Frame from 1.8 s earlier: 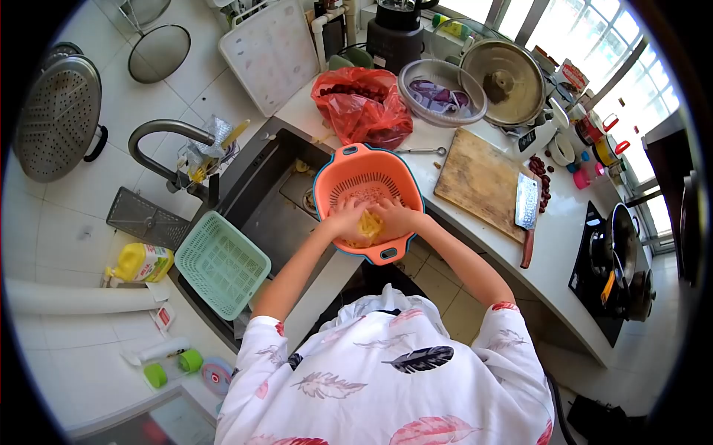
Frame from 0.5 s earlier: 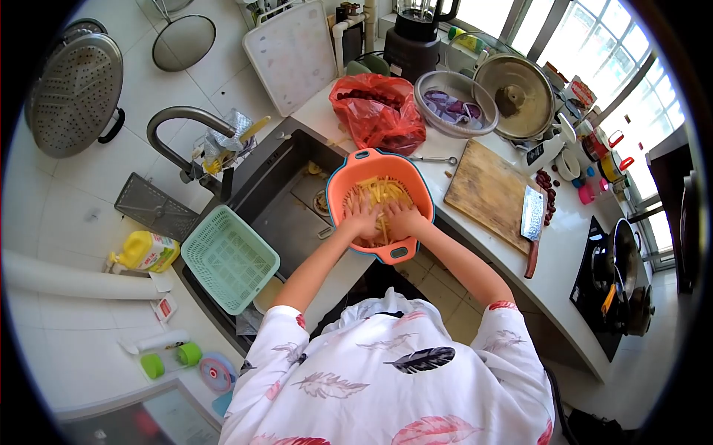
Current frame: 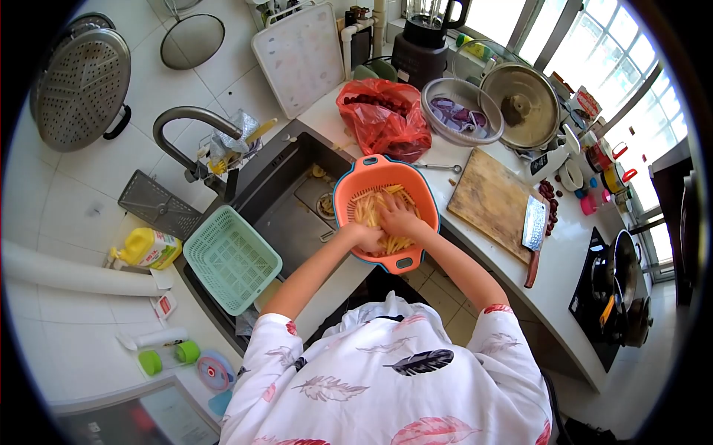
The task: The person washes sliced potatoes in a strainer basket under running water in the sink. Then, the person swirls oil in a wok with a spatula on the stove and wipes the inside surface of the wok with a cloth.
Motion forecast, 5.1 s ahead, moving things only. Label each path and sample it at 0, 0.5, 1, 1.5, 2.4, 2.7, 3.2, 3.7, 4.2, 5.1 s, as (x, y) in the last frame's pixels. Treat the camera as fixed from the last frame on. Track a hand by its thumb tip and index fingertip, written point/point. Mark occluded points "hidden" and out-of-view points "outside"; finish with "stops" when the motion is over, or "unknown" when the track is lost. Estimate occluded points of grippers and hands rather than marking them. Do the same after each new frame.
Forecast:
left hand: (379, 259)/(390, 237) (394, 248)/(387, 213) (382, 246)/(375, 220) (388, 252)/(378, 224) (385, 245)/(385, 238) (370, 224)/(367, 224) (374, 226)/(381, 210) (384, 238)/(379, 207) (379, 231)/(374, 203) (359, 248)/(362, 239)
right hand: (383, 218)/(380, 198) (397, 232)/(390, 207) (397, 252)/(380, 228) (388, 230)/(380, 202) (391, 220)/(394, 208) (388, 228)/(388, 222) (385, 218)/(385, 196) (397, 237)/(389, 210) (395, 250)/(388, 223) (398, 247)/(389, 226)

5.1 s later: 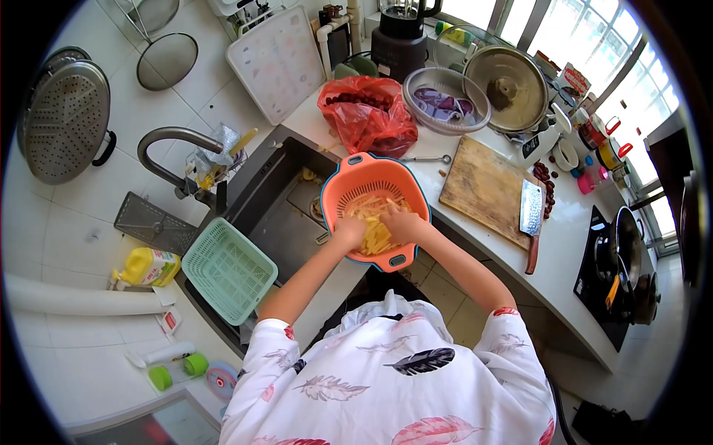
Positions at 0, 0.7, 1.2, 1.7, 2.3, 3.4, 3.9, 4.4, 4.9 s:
orange strainer basket: (375, 209) (375, 209) (375, 209) (376, 210) (347, 211) (342, 209) (338, 211) (330, 213) (325, 214)
blue plastic basin: (375, 211) (375, 211) (375, 211) (376, 213) (349, 214) (344, 210) (376, 214) (363, 215) (354, 215)
yellow potato strips: (375, 224) (375, 216) (375, 213) (375, 217) (347, 216) (349, 212) (346, 209) (338, 206) (330, 205)
left hand: (352, 248)/(354, 239) (369, 243)/(372, 213) (373, 234)/(372, 213) (334, 210)/(328, 189) (307, 219)/(296, 203) (349, 215)/(320, 196) (354, 215)/(319, 199) (350, 215)/(318, 202) (347, 216)/(318, 204)
right hand: (390, 245)/(381, 224) (389, 248)/(377, 220) (387, 241)/(380, 218) (419, 207)/(425, 198) (387, 204)/(386, 208) (375, 192)/(378, 197) (366, 190)/(372, 189) (350, 193)/(355, 190) (339, 198)/(344, 192)

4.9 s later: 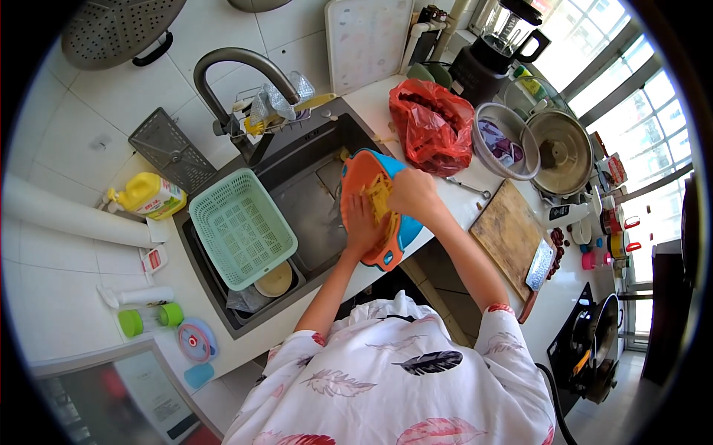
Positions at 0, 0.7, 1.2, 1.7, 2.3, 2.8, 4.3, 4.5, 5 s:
orange strainer basket: (370, 207) (399, 214) (380, 202) (336, 182) (344, 180) (339, 174) (343, 192) (324, 185) (328, 185)
blue plastic basin: (405, 220) (400, 217) (381, 204) (337, 184) (344, 181) (339, 175) (343, 194) (326, 189) (330, 187)
yellow potato strips: (379, 200) (388, 219) (372, 208) (331, 189) (355, 184) (341, 180) (335, 197) (330, 189) (337, 189)
left hand: (386, 215)/(361, 193) (354, 190)/(346, 180) (283, 148)/(268, 132) (281, 164)/(275, 146) (364, 210)/(357, 175) (350, 207)/(361, 189) (301, 183)/(304, 175) (294, 182)/(298, 175) (288, 183)/(289, 170)
right hand: (400, 199)/(404, 195) (442, 225)/(438, 219) (419, 220)/(415, 215) (376, 197)/(369, 192) (384, 201)/(384, 185) (375, 195)/(372, 184) (379, 200)/(373, 197) (359, 192)/(355, 192) (365, 199)/(360, 196)

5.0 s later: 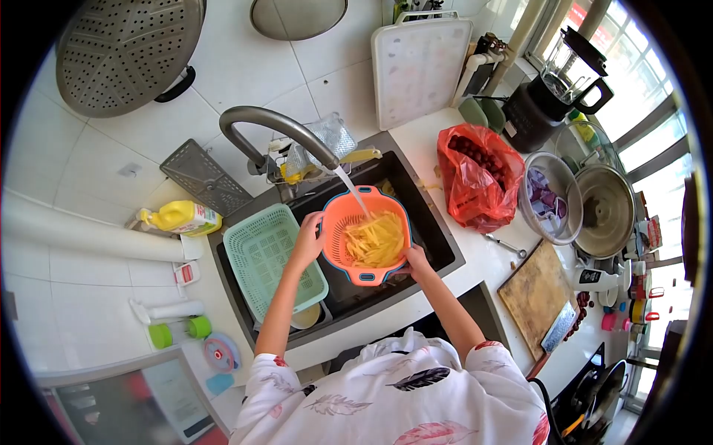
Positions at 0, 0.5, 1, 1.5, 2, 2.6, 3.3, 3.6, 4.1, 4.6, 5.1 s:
orange strainer basket: (365, 234) (373, 237) (372, 232) (368, 234) (369, 235) (390, 252) (461, 277) (474, 273) (473, 267) stops
blue plastic basin: (367, 236) (374, 238) (372, 233) (368, 235) (369, 236) (389, 252) (459, 277) (471, 273) stops
yellow potato strips: (373, 239) (378, 242) (371, 237) (368, 234) (370, 236) (388, 253) (461, 280) (471, 278) (470, 271) (470, 264) (465, 272)
faucet lever handle: (283, 191) (283, 191) (283, 191) (285, 192) (285, 191) (298, 191) stops
left hand: (325, 229)/(326, 216) (310, 219)/(311, 211) (299, 200)/(303, 199) (300, 196)/(305, 199) (299, 188)/(306, 192) (348, 260)/(340, 237) (434, 307)/(414, 285) (437, 300)/(425, 289) (455, 273)/(460, 247) (447, 283)/(455, 254) (458, 265)/(465, 246)
right hand: (400, 252)/(396, 245) (410, 253)/(407, 241) (410, 251)/(405, 240) (407, 252)/(402, 242) (408, 255)/(405, 241) (432, 269)/(429, 255) (503, 280)/(498, 265) (508, 256)/(512, 246) (458, 275)/(468, 248) (462, 302)/(474, 267) (469, 285)/(475, 258)

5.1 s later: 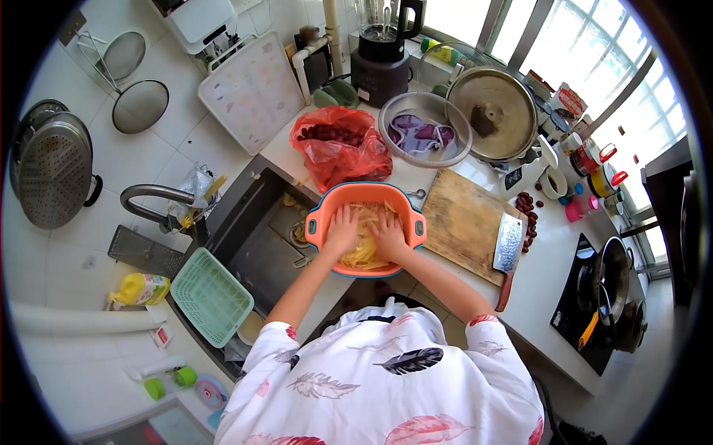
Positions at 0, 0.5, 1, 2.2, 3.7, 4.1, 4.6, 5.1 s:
orange strainer basket: (365, 227) (367, 228) (365, 229) (363, 227) (285, 223) (246, 264) (266, 252) (278, 246)
blue plastic basin: (365, 229) (365, 229) (365, 229) (375, 234) (372, 226) (363, 219) (338, 183) (302, 178)
yellow potato strips: (365, 236) (366, 236) (365, 236) (361, 233) (299, 225) (257, 264) (273, 258) (284, 250)
left hand: (353, 232)/(354, 213) (325, 234)/(325, 218) (321, 230)/(304, 225) (320, 228)/(301, 214) (249, 264)/(243, 259) (233, 307)/(226, 303) (254, 284)/(247, 289) (273, 272)/(268, 279)
right hand: (378, 247)/(369, 219) (419, 228)/(419, 220) (421, 225)/(425, 227) (414, 230)/(420, 233) (401, 247)/(397, 244) (411, 246)/(405, 234) (396, 204)/(390, 183) (348, 185)/(338, 164)

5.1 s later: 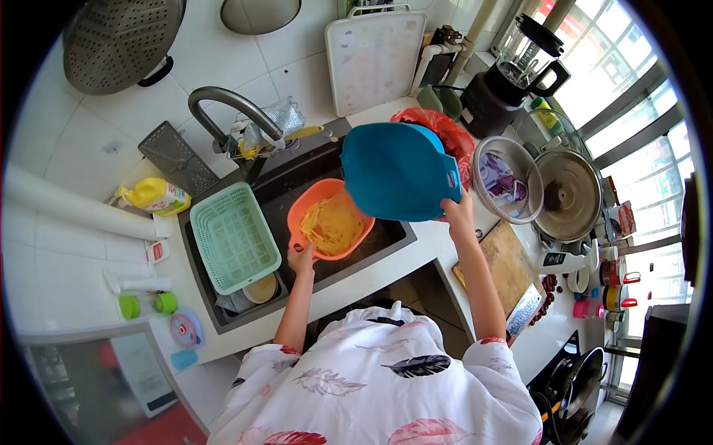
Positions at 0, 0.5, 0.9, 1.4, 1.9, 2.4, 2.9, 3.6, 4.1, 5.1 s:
orange strainer basket: (330, 219) (322, 218) (328, 209) (330, 194) (289, 177) (311, 223) (324, 238) (326, 220) (316, 205) (331, 197)
blue plastic basin: (399, 171) (389, 113) (381, 131) (421, 146) (369, 178) (344, 175) (335, 190) (356, 177) (385, 161) (396, 174)
yellow potato strips: (332, 225) (324, 224) (329, 213) (331, 202) (294, 185) (307, 222) (328, 238) (331, 222) (321, 209) (329, 201)
left hand: (311, 240)/(301, 245) (307, 242)/(296, 246) (308, 235)/(299, 239) (294, 208)/(261, 197) (280, 178)/(251, 156) (293, 200)/(261, 181) (308, 228)/(300, 227) (312, 239)/(302, 242) (309, 236)/(304, 238) (303, 204)/(290, 207)
right hand: (444, 204)/(442, 178) (451, 166)/(458, 121) (443, 187)/(450, 146) (467, 186)/(469, 171) (424, 190)/(415, 195) (398, 181)/(395, 183) (379, 208)/(376, 210) (402, 207)/(403, 173) (427, 208)/(432, 172) (438, 218)/(450, 183)

